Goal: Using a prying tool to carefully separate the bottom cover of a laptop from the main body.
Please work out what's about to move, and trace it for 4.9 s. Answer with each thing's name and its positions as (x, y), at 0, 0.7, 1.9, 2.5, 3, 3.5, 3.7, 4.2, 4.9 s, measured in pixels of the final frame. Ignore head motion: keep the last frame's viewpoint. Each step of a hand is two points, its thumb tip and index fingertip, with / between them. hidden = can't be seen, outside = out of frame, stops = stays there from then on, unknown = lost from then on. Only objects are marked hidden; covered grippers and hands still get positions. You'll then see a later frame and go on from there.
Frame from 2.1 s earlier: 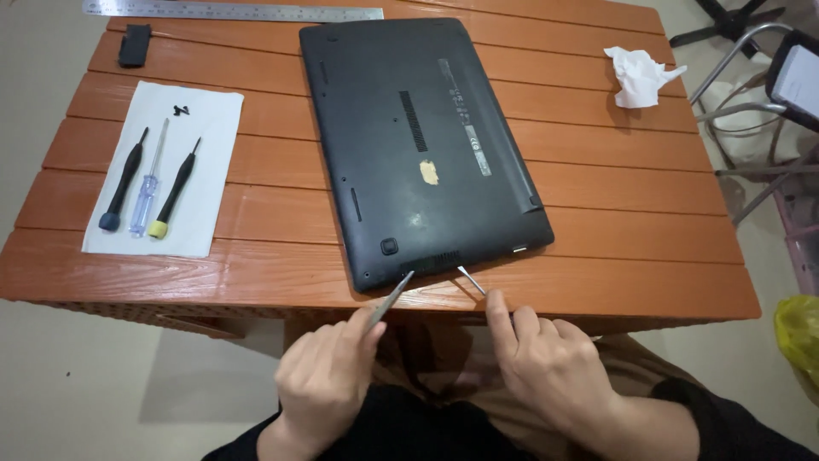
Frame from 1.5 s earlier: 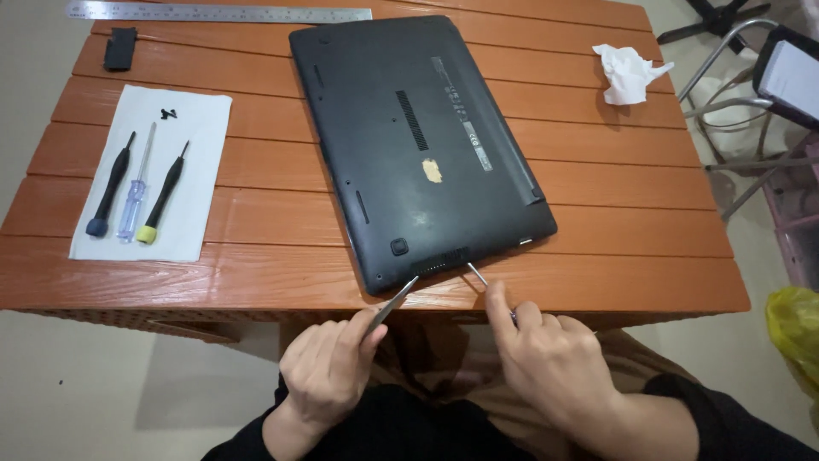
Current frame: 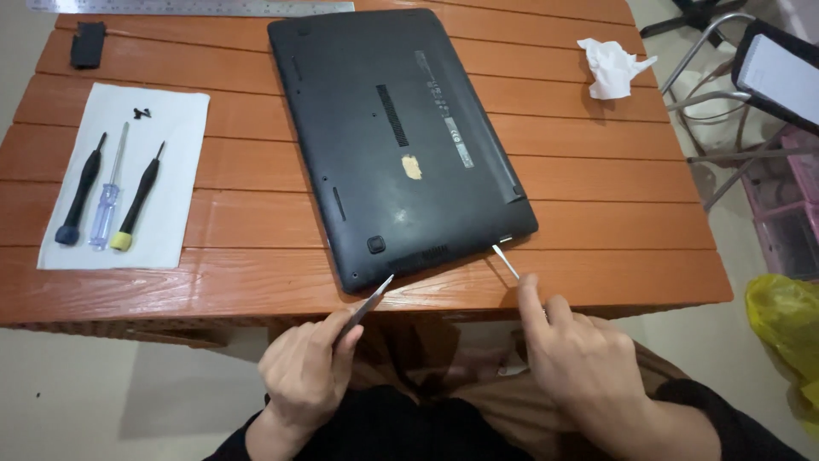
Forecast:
black laptop: (397, 145) (397, 145) (383, 144) (447, 140) (487, 126) (483, 146) (467, 167) (428, 177) (443, 175)
metal tweezers: (362, 310) (360, 309) (318, 361) (238, 319) (344, 37) (327, 145) (306, 228) (344, 356) (479, 365)
flathead screwdriver with clear handle: (518, 277) (524, 258) (349, 323) (509, 327) (668, 183) (654, 170) (626, 136) (568, 71) (511, 385)
left hand: (357, 332)/(346, 310) (354, 332)/(341, 310) (304, 381)/(306, 359) (214, 339)/(235, 326) (380, 61)/(348, 72) (371, 183)/(339, 192) (358, 272)/(347, 231) (390, 401)/(356, 278) (468, 412)/(483, 425)
right hand: (560, 323)/(536, 279) (560, 279)/(535, 260) (352, 294)/(381, 292) (515, 306)/(518, 313) (628, 206)/(644, 220) (614, 197)/(646, 207) (601, 176)/(626, 178) (558, 109)/(576, 103) (515, 396)/(496, 358)

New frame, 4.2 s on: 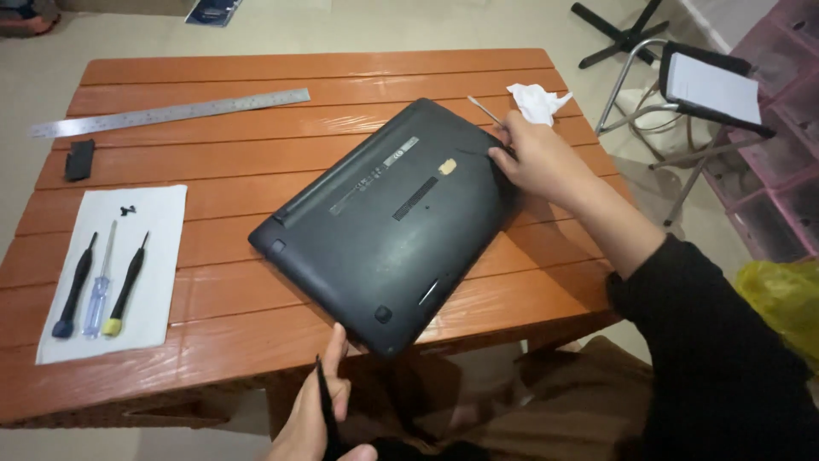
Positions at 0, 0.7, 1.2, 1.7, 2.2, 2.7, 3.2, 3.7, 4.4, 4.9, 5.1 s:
metal tweezers: (326, 403) (452, 392) (450, 408) (499, 403) (545, 313) (507, 314) (492, 321) (472, 327) (467, 325) (456, 324) (446, 326)
flathead screwdriver with clear handle: (494, 119) (486, 408) (472, 399) (428, 402) (431, 421) (434, 447) (323, 372) (356, 406) (286, 359) (323, 365) (330, 366)
left hand: (374, 442)/(332, 327) (441, 439)/(463, 452) (451, 415)/(468, 412) (461, 429)/(475, 414) outside/(480, 420) outside/(459, 397) (302, 391)/(308, 356) (313, 393)/(311, 386) (268, 402)/(280, 364) (282, 390)/(308, 365) (303, 388)/(316, 365)
right hand: (493, 151)/(507, 143) (489, 418)/(470, 384) (488, 430)/(478, 420) (489, 412)/(500, 410) (544, 331)/(513, 322) (527, 327)/(517, 315) (520, 336)/(502, 322) (504, 344)/(487, 325) (495, 342)/(478, 325) (489, 356)/(469, 327) (480, 346)/(461, 326)

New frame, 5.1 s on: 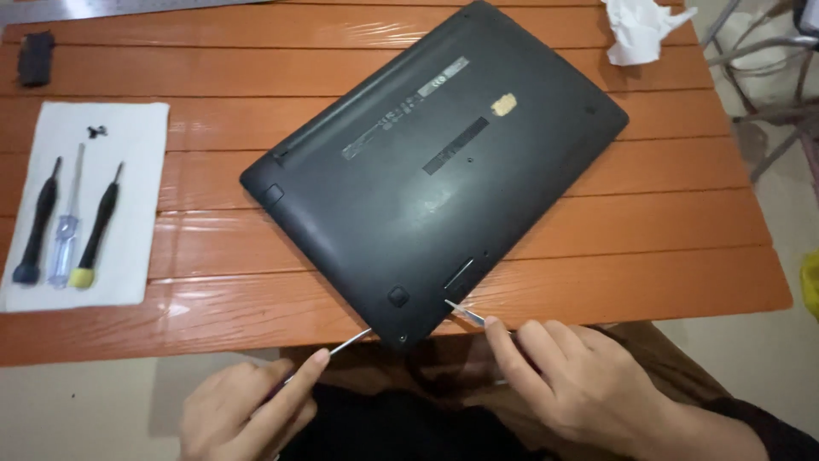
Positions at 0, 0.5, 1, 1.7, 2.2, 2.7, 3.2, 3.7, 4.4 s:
metal tweezers: (476, 319) (469, 310) (471, 309) (461, 313) (475, 319) (472, 317) (477, 310) (482, 335) (457, 322)
flathead screwdriver with clear handle: (330, 352) (337, 358) (326, 373) (291, 221) (264, 103) (272, 103) (271, 107) (269, 109) (266, 112)
left hand: (297, 376)/(313, 351) (315, 398)/(328, 360) (296, 416)/(312, 378) (193, 336)/(180, 304) (238, 118)/(249, 107) (249, 118)/(264, 108) (248, 121)/(262, 111) (250, 123)/(258, 116) (251, 123)/(256, 119)
right hand: (518, 353)/(496, 322) (501, 334)/(492, 317) (528, 317)/(498, 316) (499, 353)/(488, 314) (503, 337)/(496, 318) (508, 336)/(493, 319) (511, 330)/(495, 313) (490, 337)/(488, 311) (475, 329)/(468, 309)

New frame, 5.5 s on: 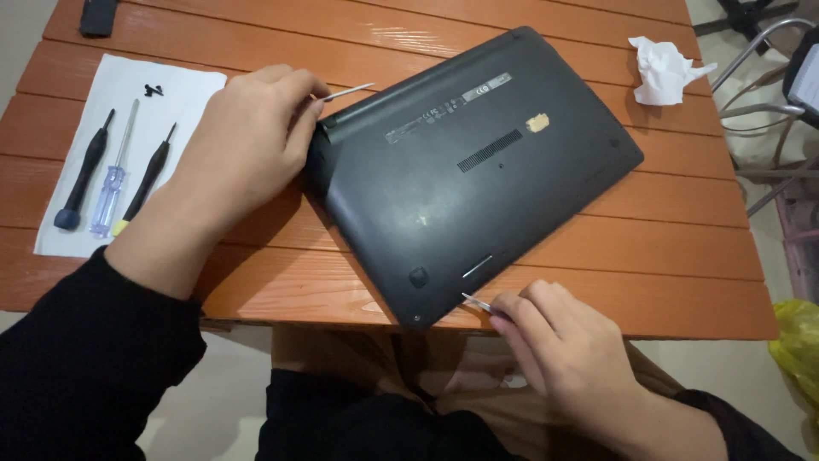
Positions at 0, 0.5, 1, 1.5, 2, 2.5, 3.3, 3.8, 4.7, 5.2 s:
black laptop: (470, 174) (474, 177) (489, 180) (496, 178) (498, 179) (499, 178) (502, 173) stops
metal tweezers: (486, 307) (487, 311) (487, 309) (494, 301) (508, 310) (513, 325) (508, 307) (516, 313) (509, 312) (516, 318)
flathead screwdriver with clear handle: (331, 97) (345, 104) (398, 157) (403, 165) (406, 175) (407, 177) (411, 179) stops
left hand: (317, 105)/(318, 106) (330, 115)/(322, 128) (384, 307)/(366, 189) (394, 304)/(373, 187) (401, 303)/(378, 177) (402, 302)/(384, 167) (409, 297)/(389, 162) (411, 295)/(389, 166) (415, 296)/(393, 163) (420, 298)/(391, 172)
right hand: (498, 315)/(500, 304) (505, 326)/(500, 314) (507, 330)/(495, 298) (518, 324)/(514, 310) (525, 328)/(529, 325) (533, 340)/(536, 340) (527, 334)/(535, 331) (533, 334)/(542, 333) (529, 336)/(531, 338) (533, 337)/(537, 330)

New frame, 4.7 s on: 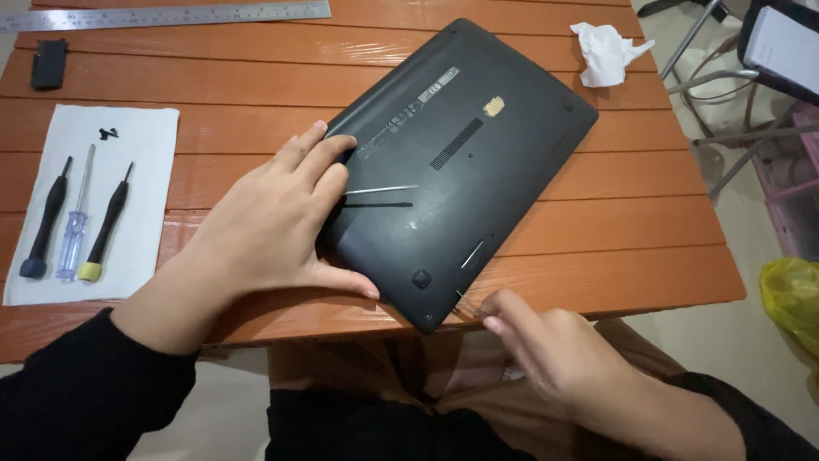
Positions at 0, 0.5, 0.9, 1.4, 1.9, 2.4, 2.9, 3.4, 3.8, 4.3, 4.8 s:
metal tweezers: (476, 306) (482, 311) (482, 319) (472, 324) (474, 310) (480, 315) (482, 315) (481, 358) (488, 380) (506, 388) hidden
flathead screwdriver with clear handle: (361, 192) (363, 192) (366, 194) (368, 195) (366, 193) (366, 194) (365, 191) (502, 439) (513, 444) (495, 402) (506, 412)
left hand: (376, 302)/(340, 176) (382, 304)/(339, 186) (385, 304)/(340, 188) (386, 304)/(341, 186) (391, 299)/(341, 185) (393, 299)/(341, 188) (389, 298)/(338, 189) (482, 456)/(517, 453) (485, 428)/(537, 402) (506, 425)/(538, 367) (401, 434)/(422, 392)
right hand: (496, 327)/(500, 329) (500, 327)/(504, 321) (500, 334)/(504, 325) (495, 345)/(499, 340) (496, 332)/(500, 330) (501, 334)/(507, 329) (506, 332)/(516, 331) (510, 387)/(492, 359) (511, 439)/(492, 427) (492, 439)/(485, 410) (514, 427)/(502, 416)

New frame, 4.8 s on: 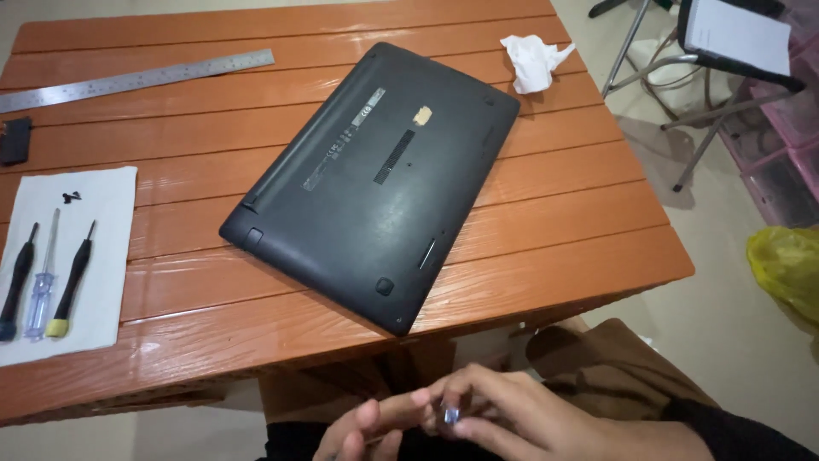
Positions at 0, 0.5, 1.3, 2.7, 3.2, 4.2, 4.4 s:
metal tweezers: hidden hidden (250, 270) (251, 248) stops
flathead screwdriver with clear handle: (452, 410) (454, 381) (510, 303) (489, 311) (484, 319) (478, 328) (479, 334)
left hand: (360, 445)/(376, 402) (411, 428)/(425, 396) (271, 277)/(249, 279) (339, 309)/(228, 214) (343, 310)/(229, 206) stops
right hand: (458, 424)/(449, 415) (460, 403)/(457, 397) (532, 320)/(528, 309) (510, 323)/(503, 316) (497, 335)/(495, 319) (496, 330)/(484, 354) (496, 332)/(484, 362)

